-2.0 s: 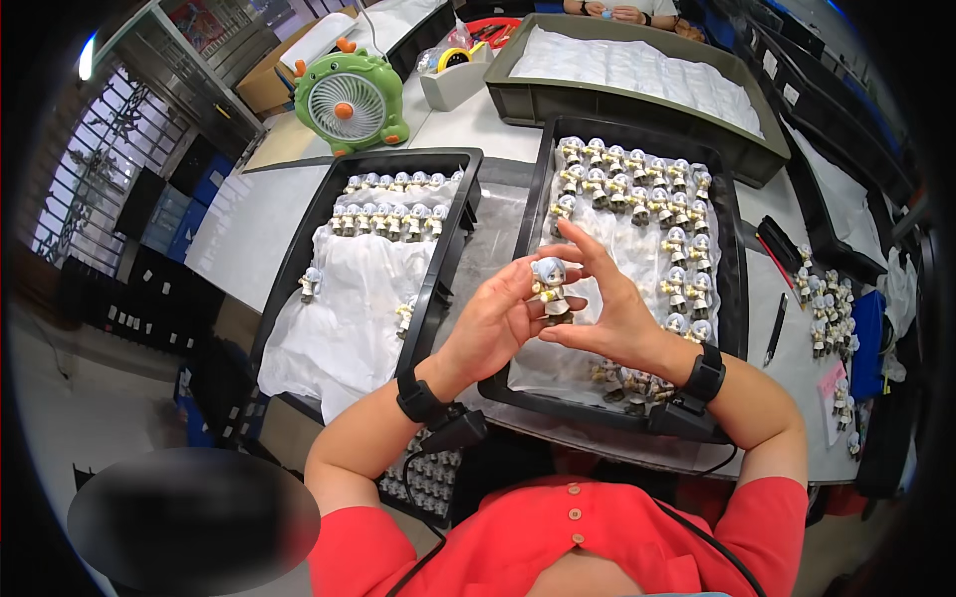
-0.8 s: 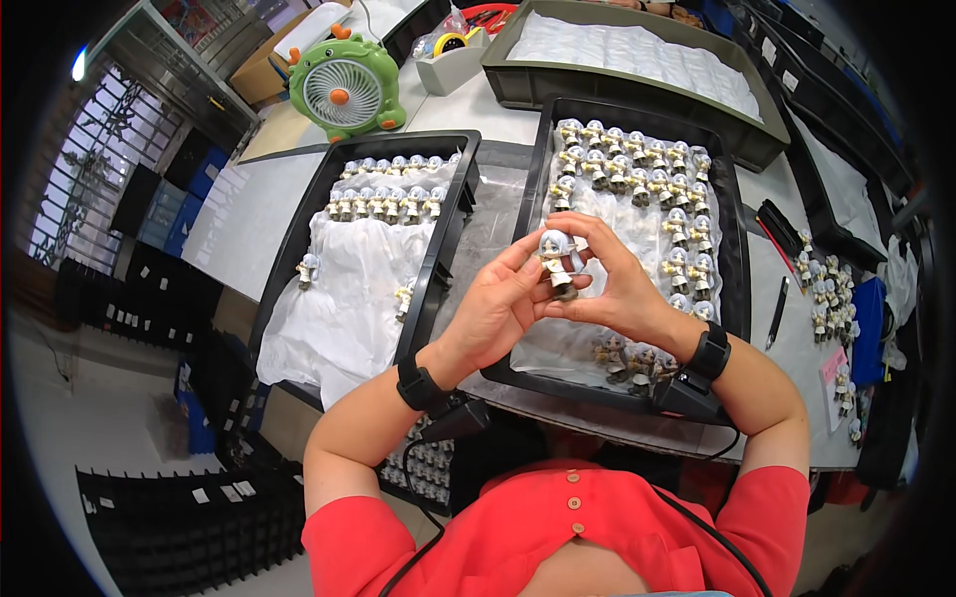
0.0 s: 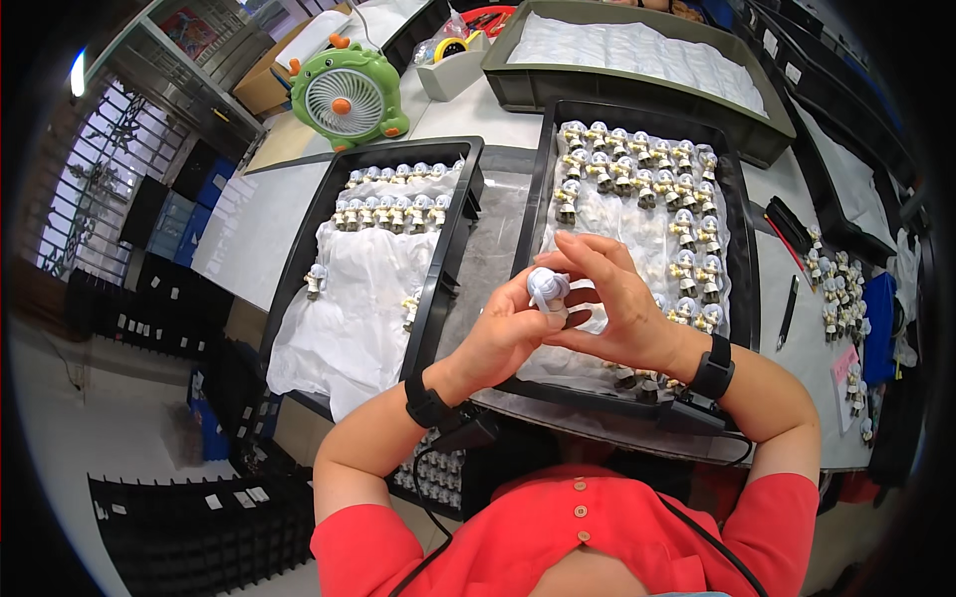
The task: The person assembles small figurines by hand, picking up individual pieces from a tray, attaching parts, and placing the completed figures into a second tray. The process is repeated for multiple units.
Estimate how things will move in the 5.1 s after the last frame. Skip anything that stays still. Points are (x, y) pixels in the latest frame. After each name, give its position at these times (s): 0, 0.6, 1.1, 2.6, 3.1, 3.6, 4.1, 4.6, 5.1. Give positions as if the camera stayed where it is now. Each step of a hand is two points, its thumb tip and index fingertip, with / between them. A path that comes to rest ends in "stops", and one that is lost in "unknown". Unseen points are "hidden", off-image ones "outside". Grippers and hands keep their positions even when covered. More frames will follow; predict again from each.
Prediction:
small blue-haired figurine: (548, 293) (556, 290) (557, 288) (407, 299) (395, 301) stops
small blue-haired figurine: hidden hidden hidden hidden (620, 355) (595, 327) (570, 292) (555, 276) (553, 275)
left hand: (562, 312)/(579, 258) (535, 256)/(584, 253) (556, 264)/(587, 265) (408, 293)/(412, 272) (392, 287)/(388, 263) (576, 310)/(584, 266) (561, 275)/(580, 254) (531, 247)/(574, 231) (529, 246)/(567, 230)
right hand: (554, 334)/(554, 241) (560, 340)/(544, 247) (570, 337)/(555, 248) (592, 265)/(582, 244) (594, 290)/(587, 273) (595, 340)/(587, 295) (573, 314)/(564, 255) (572, 301)/(562, 242) (572, 306)/(562, 237)

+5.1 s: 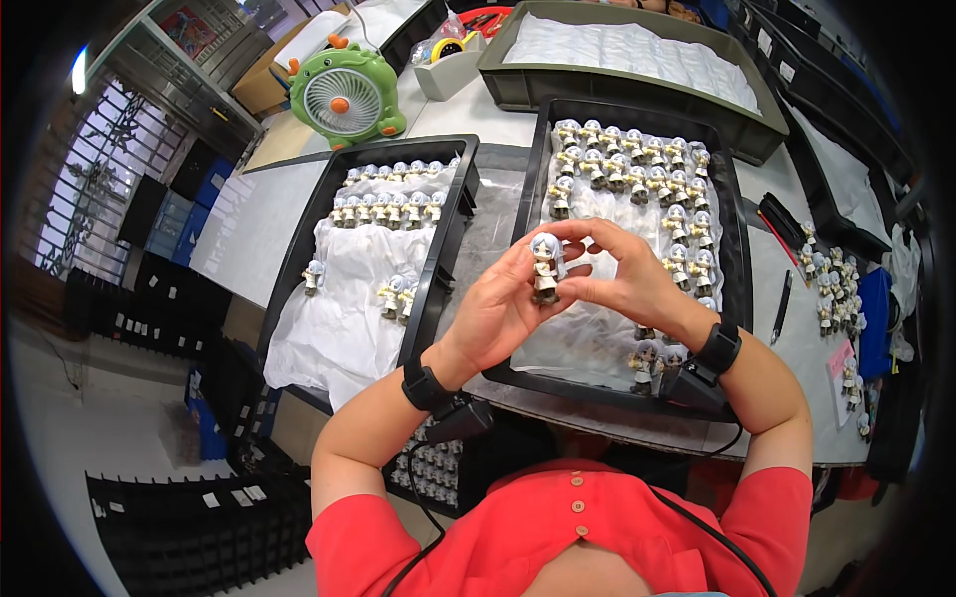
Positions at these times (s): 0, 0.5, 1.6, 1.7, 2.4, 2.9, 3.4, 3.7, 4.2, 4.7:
small blue-haired figurine: (545, 267) (548, 262) (549, 269) (550, 268) (544, 259) (541, 256) (534, 251) (529, 242) (379, 248) (375, 287)
left hand: (522, 239)/(559, 224) (520, 241)/(554, 222) (549, 270)/(568, 231) (547, 269)/(569, 232) (536, 257)/(560, 223) (518, 240)/(559, 225) (520, 241)/(543, 225) (526, 248)/(528, 216) (403, 245)/(391, 225) (382, 289)/(378, 269)
right hand: (564, 298)/(554, 230) (562, 304)/(552, 230) (558, 304)/(550, 231) (559, 306)/(552, 233) (556, 306)/(557, 226) (558, 301)/(559, 235) (563, 288)/(573, 258) (566, 276)/(573, 251) (576, 261)/(574, 251) (578, 253)/(578, 246)

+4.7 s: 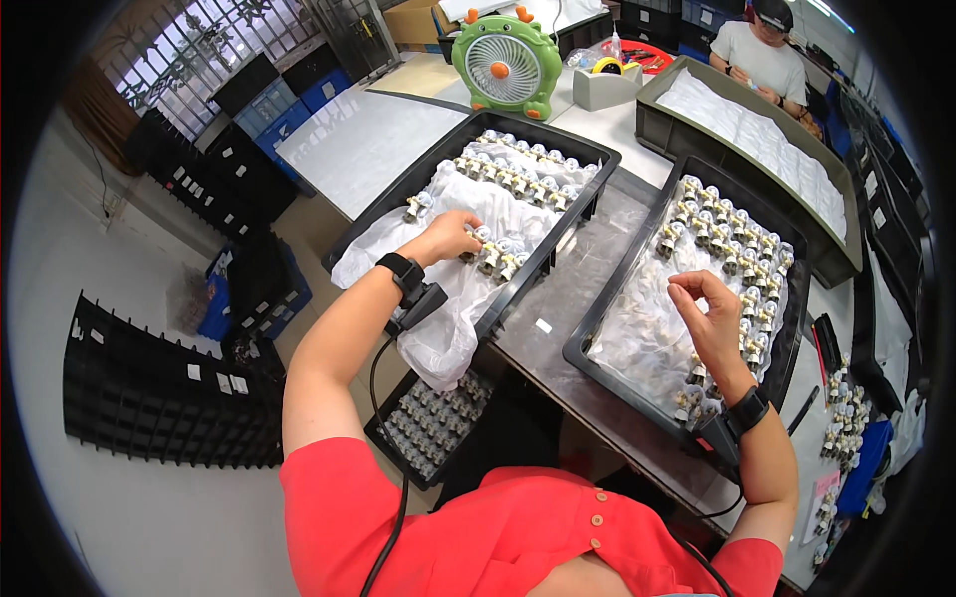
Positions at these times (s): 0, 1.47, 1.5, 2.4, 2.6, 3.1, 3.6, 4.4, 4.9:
small blue-haired figurine: hidden (680, 296) (679, 296) (677, 285) (679, 286) (666, 295) (667, 290) (665, 279) (661, 274)
left hand: (476, 247)/(477, 229) (668, 295)/(673, 280) (668, 296)/(671, 280) (655, 270)/(680, 265) (652, 270)/(677, 258) (676, 320)/(678, 280) (665, 297)/(690, 270) (661, 268)/(682, 256) (653, 262)/(672, 247)
right hand: (674, 288)/(675, 283) (671, 315)/(685, 267) (670, 316)/(684, 269) (659, 329)/(685, 252) (660, 325)/(693, 252) (648, 330)/(669, 269) (649, 330)/(682, 253) (652, 324)/(679, 264) (654, 317)/(675, 299)

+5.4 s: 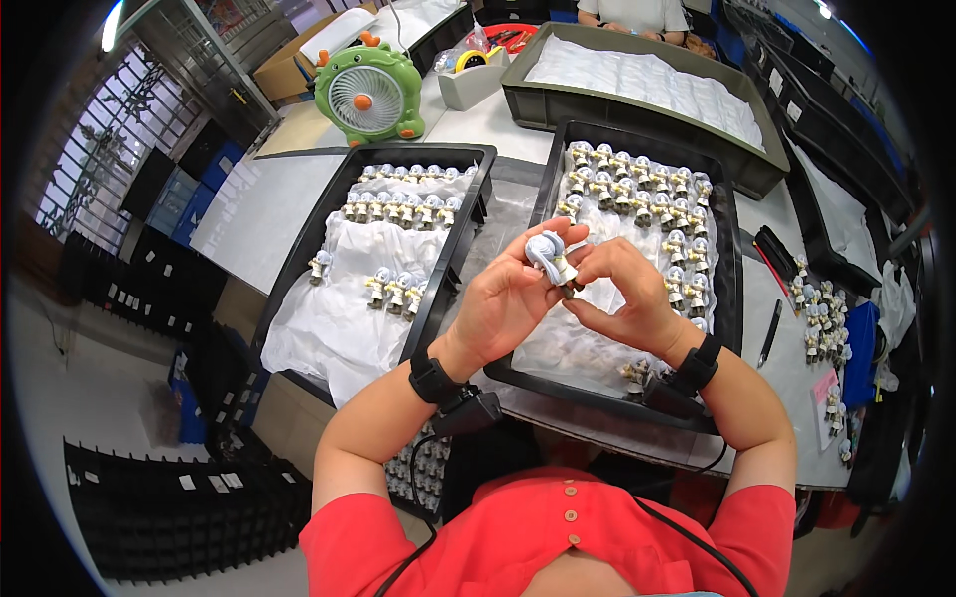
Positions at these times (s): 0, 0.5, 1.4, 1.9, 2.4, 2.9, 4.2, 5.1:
small blue-haired figurine: (554, 263) (517, 239) (361, 281) stops
small blue-haired figurine: hidden hidden hidden (636, 374) (618, 347) (561, 286) (567, 280) (565, 289)
left hand: (536, 271)/(566, 218) (527, 240)/(529, 204) (367, 280)/(363, 262) (613, 356)/(622, 331) (618, 347)/(624, 324) (559, 280)/(552, 219) (566, 300)/(565, 245) (541, 272)/(569, 247)
right hand: (573, 298)/(586, 279) (581, 287)/(584, 254) (587, 265)/(583, 248) (652, 195)/(653, 178) (627, 206)/(627, 193) (575, 287)/(570, 255) (579, 281)/(577, 260) (577, 293)/(587, 270)

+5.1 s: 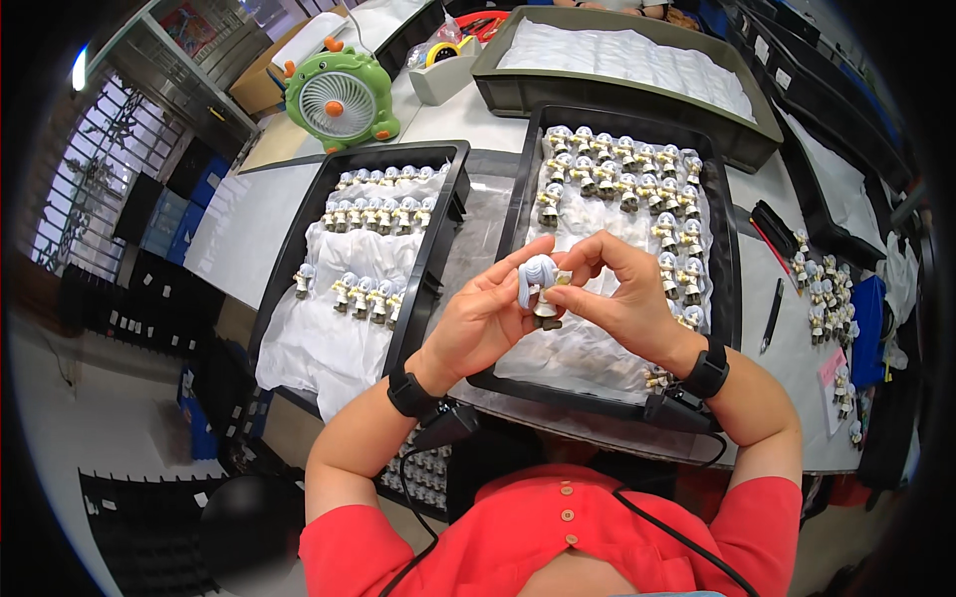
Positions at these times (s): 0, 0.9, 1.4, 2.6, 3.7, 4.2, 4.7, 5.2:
small blue-haired figurine: (542, 291) (523, 267) (521, 265) (517, 272) (418, 254) (323, 283) (331, 283) (338, 298)
left hand: (516, 273)/(548, 242) (500, 254)/(521, 223) (511, 263)/(514, 223) (529, 275)/(526, 221) (471, 222)/(463, 186) (331, 276)/(328, 261) (339, 279)/(337, 267) (531, 309)/(550, 290)
right hand: (557, 293)/(565, 268) (548, 305)/(561, 274) (552, 289)/(563, 258) (557, 287)/(539, 239) (565, 280)/(554, 224) (574, 263)/(563, 218) (568, 254)/(559, 228) (583, 200)/(585, 176)

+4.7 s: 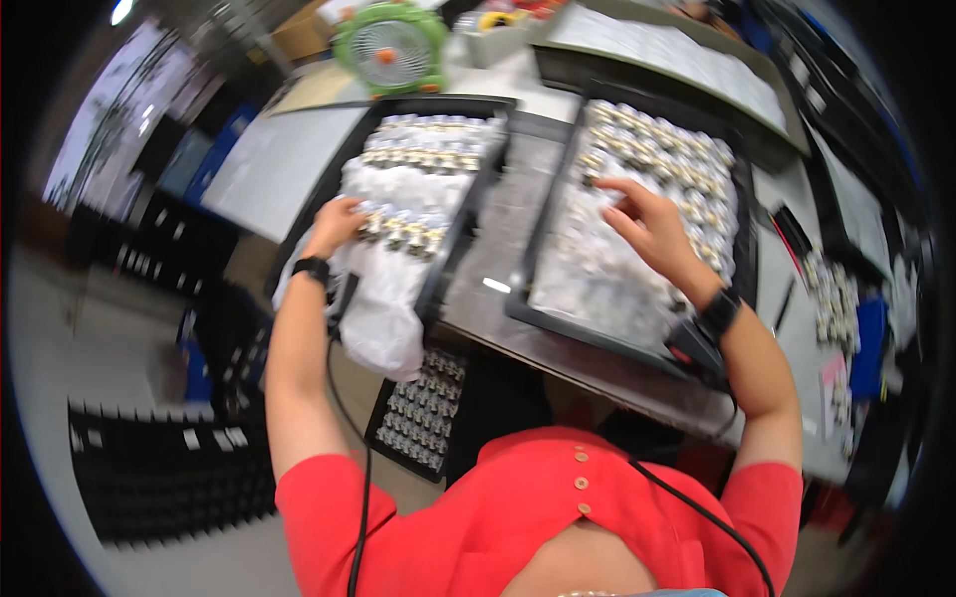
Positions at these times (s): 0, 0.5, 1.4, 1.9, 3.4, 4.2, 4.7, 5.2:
left hand: (366, 218)/(366, 207) (568, 257)/(587, 243) (633, 257)/(653, 242) (566, 210)/(566, 182) (555, 222)/(558, 183) (549, 205)/(556, 179) (546, 199)/(551, 169) (571, 206)/(570, 171)
right hand: (607, 212)/(601, 186) (633, 159)/(637, 137) (624, 155)/(625, 143) (578, 180)/(580, 173) (573, 207)/(569, 194) (567, 238)/(567, 188) (571, 231)/(576, 182) (582, 234)/(583, 183)

